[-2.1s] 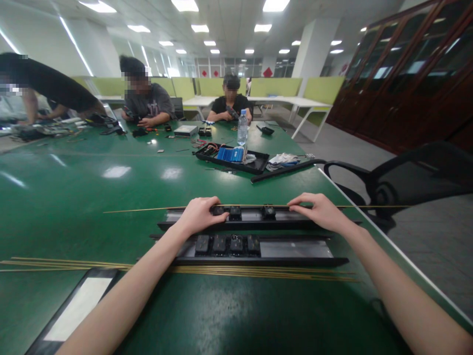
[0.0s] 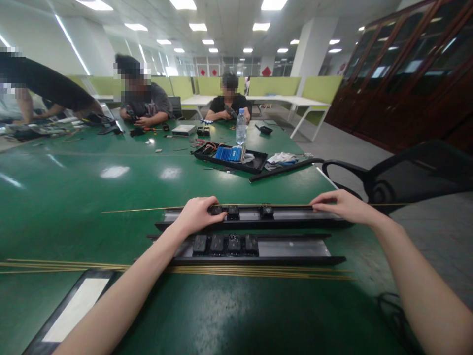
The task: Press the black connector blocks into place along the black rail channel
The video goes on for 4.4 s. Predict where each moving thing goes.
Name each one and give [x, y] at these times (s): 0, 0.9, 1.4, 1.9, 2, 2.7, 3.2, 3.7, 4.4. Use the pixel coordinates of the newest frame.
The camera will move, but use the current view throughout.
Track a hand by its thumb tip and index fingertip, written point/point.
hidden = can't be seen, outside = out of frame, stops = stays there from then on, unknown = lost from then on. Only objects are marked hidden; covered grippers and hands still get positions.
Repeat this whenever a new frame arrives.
right hand: [312, 207]/[310, 208] [323, 207]/[320, 207] [329, 207]/[326, 207] [338, 200]/[335, 200] [338, 193]/[337, 192] [278, 206]/[273, 207] stops

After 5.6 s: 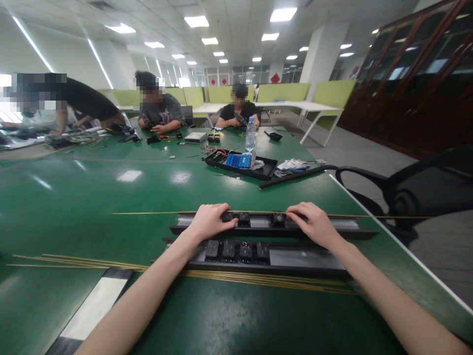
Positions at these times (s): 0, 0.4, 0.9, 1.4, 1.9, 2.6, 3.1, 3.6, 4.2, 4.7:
right hand: [290, 214]/[287, 215] [290, 213]/[287, 215] [289, 214]/[286, 215] [290, 214]/[285, 215] [292, 214]/[289, 214] [301, 214]/[298, 214] [310, 215]/[308, 215] [318, 215]/[316, 216] [326, 215]/[324, 217] [334, 216]/[332, 216]

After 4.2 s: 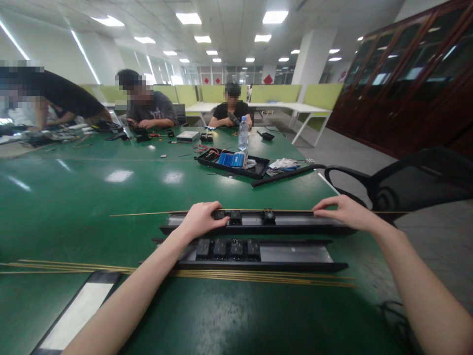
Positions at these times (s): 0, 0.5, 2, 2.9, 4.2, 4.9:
right hand: [314, 212]/[313, 213] [321, 212]/[320, 213] [276, 210]/[271, 211] [277, 211]/[274, 212] [277, 211]/[271, 212] [282, 211]/[277, 211]

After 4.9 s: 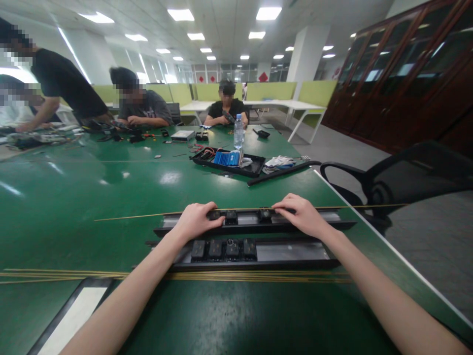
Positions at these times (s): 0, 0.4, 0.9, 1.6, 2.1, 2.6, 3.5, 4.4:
right hand: [278, 209]/[273, 209] [281, 209]/[276, 209] [286, 209]/[282, 210] [289, 209]/[287, 210] [293, 209]/[290, 211] [296, 209]/[294, 211] [303, 209]/[302, 211] [315, 210]/[313, 209]

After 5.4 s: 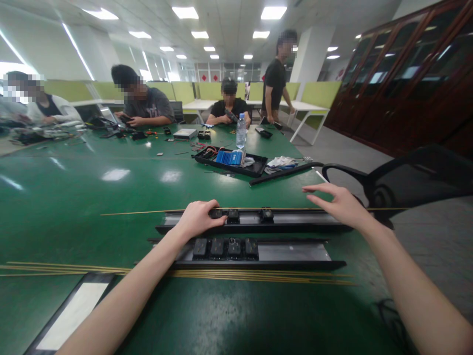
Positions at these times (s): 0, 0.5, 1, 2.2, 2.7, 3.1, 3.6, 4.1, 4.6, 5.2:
right hand: [309, 196]/[303, 190] [303, 196]/[294, 188] [287, 206]/[278, 199] [276, 209]/[272, 210] [276, 209]/[271, 210] [275, 209]/[271, 210] [277, 209]/[273, 210] [280, 210]/[276, 210] [282, 210]/[279, 210] [284, 210]/[283, 210]

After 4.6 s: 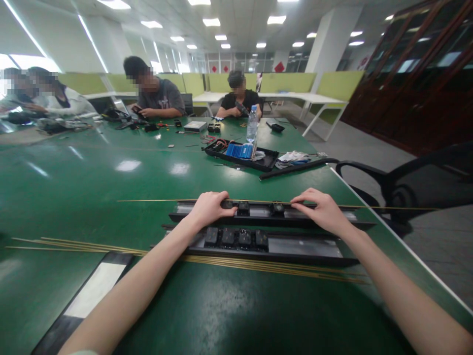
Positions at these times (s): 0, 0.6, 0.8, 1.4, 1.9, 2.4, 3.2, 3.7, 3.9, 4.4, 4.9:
right hand: [294, 204]/[291, 205] [297, 204]/[295, 204] [298, 204]/[297, 204] [302, 204]/[301, 205] [308, 205]/[306, 205] [317, 205]/[316, 206] [339, 207]/[337, 208] [348, 207]/[345, 208] [357, 207]/[353, 208] [357, 190]/[350, 191] [304, 201]/[297, 199]

